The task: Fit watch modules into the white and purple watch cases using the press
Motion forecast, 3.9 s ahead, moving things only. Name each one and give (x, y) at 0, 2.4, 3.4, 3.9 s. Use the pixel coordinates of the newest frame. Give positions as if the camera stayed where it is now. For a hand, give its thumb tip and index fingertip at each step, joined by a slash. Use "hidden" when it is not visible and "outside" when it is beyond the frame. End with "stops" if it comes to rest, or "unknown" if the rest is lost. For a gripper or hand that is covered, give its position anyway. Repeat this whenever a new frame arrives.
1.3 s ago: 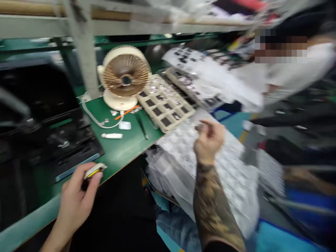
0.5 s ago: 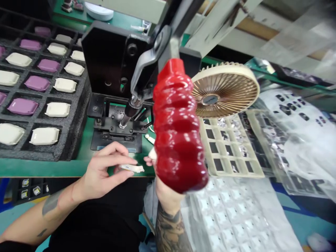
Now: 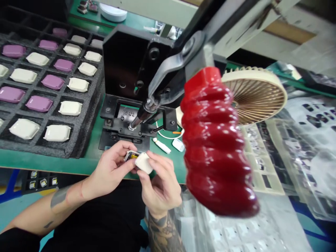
white watch case: (132, 157) hidden (140, 169) (137, 171)
right hand: (141, 169)/(148, 161) (274, 183)/(259, 176) (146, 166)/(144, 165) (146, 167)/(143, 165)

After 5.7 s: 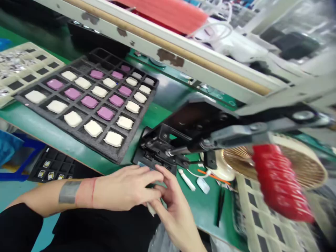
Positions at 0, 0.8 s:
white watch case: (151, 208) (156, 176)
left hand: (153, 199)/(161, 193) (151, 180)/(159, 168)
right hand: (151, 194)/(158, 167) (247, 189)/(258, 167)

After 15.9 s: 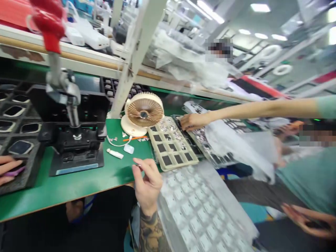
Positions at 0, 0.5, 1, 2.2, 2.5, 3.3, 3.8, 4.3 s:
purple watch case with yellow battery: hidden hidden (91, 169) (97, 164) (94, 164) (96, 170) (96, 170) (94, 170)
black tweezers: (139, 166) (139, 165) (136, 163) (103, 180) (101, 182) (120, 184) (119, 185) (133, 177)
right hand: (137, 165)/(134, 160) (136, 165)/(132, 163) (128, 161)/(123, 157) (99, 171)/(98, 167) (101, 175)/(97, 168) (110, 179)/(107, 175) (108, 178)/(105, 175) (126, 176)/(123, 172)

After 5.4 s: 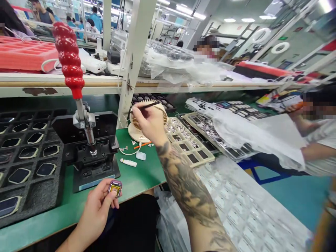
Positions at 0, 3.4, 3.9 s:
black tweezers: (146, 106) (133, 157) (133, 157)
right hand: (137, 111)/(137, 116) (292, 215)/(300, 220) (298, 218)/(301, 226)

